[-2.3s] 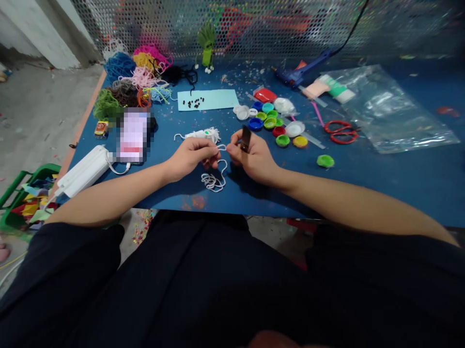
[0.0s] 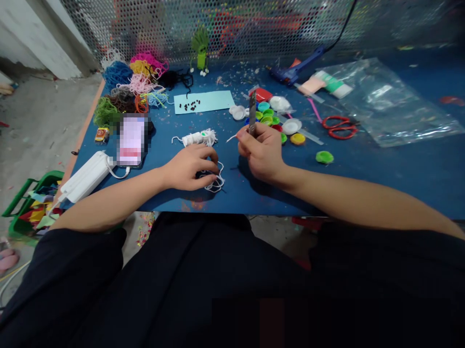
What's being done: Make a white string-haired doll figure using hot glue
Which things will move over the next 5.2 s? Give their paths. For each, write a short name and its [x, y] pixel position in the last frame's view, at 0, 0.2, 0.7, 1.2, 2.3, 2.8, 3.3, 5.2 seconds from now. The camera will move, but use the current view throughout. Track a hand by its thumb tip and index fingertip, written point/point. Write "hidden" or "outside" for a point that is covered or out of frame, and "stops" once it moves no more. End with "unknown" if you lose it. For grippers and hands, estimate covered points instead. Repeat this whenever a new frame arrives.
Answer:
white yarn doll figure: [200, 138] [200, 138] [204, 137] [204, 140] hidden hidden [209, 80] [206, 93]
flat metal blade: [252, 114] [243, 128] [221, 154] [220, 176] stops
blue hot glue gun: [296, 69] [296, 69] [296, 69] [296, 69] outside outside outside hidden
short white yarn piece: [232, 138] [226, 149] hidden hidden hidden hidden hidden hidden
left hand: [217, 181]/[218, 179] [220, 173]/[217, 168] [204, 142]/[197, 149] [199, 149]/[196, 153] unknown
right hand: [236, 132]/[238, 139] [229, 144]/[232, 150] [229, 149]/[225, 157] [224, 143]/[224, 142] outside unknown

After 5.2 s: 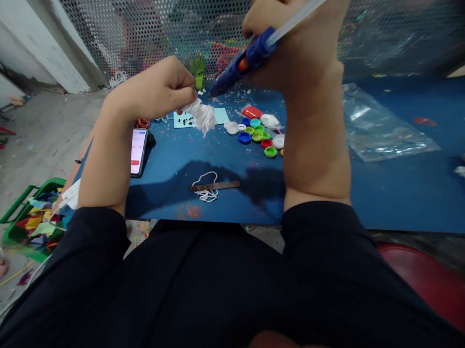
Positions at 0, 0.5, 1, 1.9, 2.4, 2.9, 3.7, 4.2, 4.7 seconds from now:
white yarn doll figure: [201, 113] [200, 115] [199, 116] [199, 94] [197, 81] [193, 40] [197, 14] [197, 18] [202, 23]
blue hot glue gun: hidden [265, 74] [270, 96] stops
short white yarn piece: hidden hidden hidden hidden [196, 57] [209, 19] [204, 54] [203, 62] hidden
left hand: [190, 99]/[175, 108] [194, 104]/[184, 122] [190, 111]/[182, 120] [187, 91]/[188, 105] [187, 80]/[177, 96] unknown

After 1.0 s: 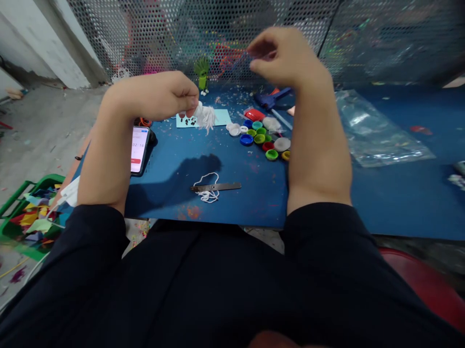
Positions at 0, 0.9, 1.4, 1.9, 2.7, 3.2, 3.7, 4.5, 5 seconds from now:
white yarn doll figure: [203, 115] [206, 93] [204, 80] [205, 37] [213, 10] [213, 14] [217, 20] [216, 26] [215, 29]
short white yarn piece: hidden hidden [206, 55] [224, 15] [218, 51] [217, 59] hidden hidden hidden
left hand: [195, 110]/[187, 119] [194, 90]/[194, 104] [195, 78]/[184, 94] unknown
right hand: [253, 70]/[248, 58] [202, 86]/[196, 79] [210, 65]/[203, 62] [226, 28]/[233, 46] [236, 23]/[244, 48] [231, 23]/[242, 46] [238, 34]/[250, 54] [235, 49]/[249, 56] [232, 42]/[252, 47]

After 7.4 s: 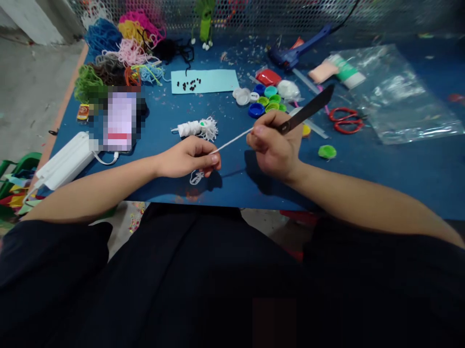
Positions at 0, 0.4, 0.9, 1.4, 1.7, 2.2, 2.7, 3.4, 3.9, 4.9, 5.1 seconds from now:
flat metal blade: [307, 109] [292, 126] [251, 160] [227, 180] [268, 127] [267, 123] [266, 131] [232, 124] [228, 133] [275, 88] [238, 134]
left hand: [230, 162]/[218, 171] [223, 165]/[229, 134] [225, 158]/[218, 166] [219, 159]/[216, 165] [223, 156]/[218, 164] [230, 156]/[220, 167] [230, 156]/[223, 164] [221, 128]/[212, 144] [217, 135]/[212, 149] [217, 161]/[203, 170] [219, 160]/[208, 169]
right hand: [254, 125]/[255, 136] [241, 143]/[240, 147] [223, 155]/[224, 153] [221, 163]/[219, 162] [224, 147]/[227, 150] [223, 146]/[222, 149] [225, 142]/[228, 149] [241, 125]/[240, 132] [236, 134]/[234, 139] [264, 114]/[255, 128] [222, 163]/[227, 153]

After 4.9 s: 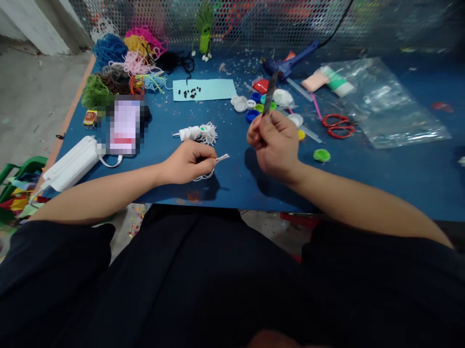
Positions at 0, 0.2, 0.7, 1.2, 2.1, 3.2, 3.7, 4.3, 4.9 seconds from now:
white yarn doll figure: [198, 133] [198, 133] [198, 133] [198, 133] [200, 131] [211, 124] [205, 101] [253, 32] [244, 64]
flat metal blade: [270, 97] [236, 138] [240, 142] [247, 143] [207, 168] [213, 163] stops
blue hot glue gun: [290, 63] [290, 63] [290, 63] [290, 63] [290, 63] [281, 63] outside outside outside
short white yarn piece: [223, 157] [224, 154] [226, 154] [225, 150] [217, 165] hidden hidden hidden hidden
left hand: [217, 163]/[204, 172] [219, 163]/[208, 171] [222, 162]/[212, 171] [225, 164]/[221, 163] [195, 141]/[193, 147] [200, 135]/[201, 142] [191, 104]/[190, 124] [234, 43]/[211, 64] [235, 68]/[213, 83]
right hand: [260, 120]/[252, 133] [222, 165]/[226, 156] [218, 162]/[223, 159] [225, 145]/[226, 149] [212, 179]/[218, 164] [292, 57]/[296, 44] [307, 5]/outside outside outside

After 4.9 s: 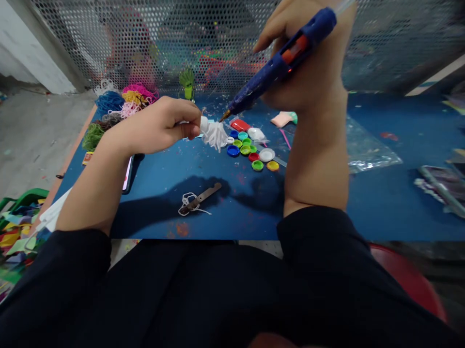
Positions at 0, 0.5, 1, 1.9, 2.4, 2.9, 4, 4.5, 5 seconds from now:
white yarn doll figure: [212, 131] [212, 135] [212, 137] [210, 139] [209, 144] [207, 142] [202, 91] [204, 71] [193, 60]
blue hot glue gun: [280, 64] [272, 71] [266, 76] [257, 82] [259, 66] [255, 114] hidden hidden [257, 108]
short white yarn piece: hidden hidden hidden hidden hidden hidden [203, 103] [214, 84] [268, 34]
left hand: [205, 136]/[191, 143] [209, 144]/[194, 144] [205, 139]/[197, 148] [198, 135]/[202, 150] [198, 144]/[198, 151] [199, 145]/[196, 151] [204, 111]/[200, 123] [198, 111]/[204, 100] [191, 95]/[199, 92]
right hand: [261, 66]/[253, 57] [256, 74]/[247, 66] [256, 80]/[245, 72] [248, 91]/[238, 77] [264, 75]/[266, 69] [254, 94]/[252, 117] [210, 105]/[212, 105] [218, 87]/[217, 83] [270, 40]/[258, 39]

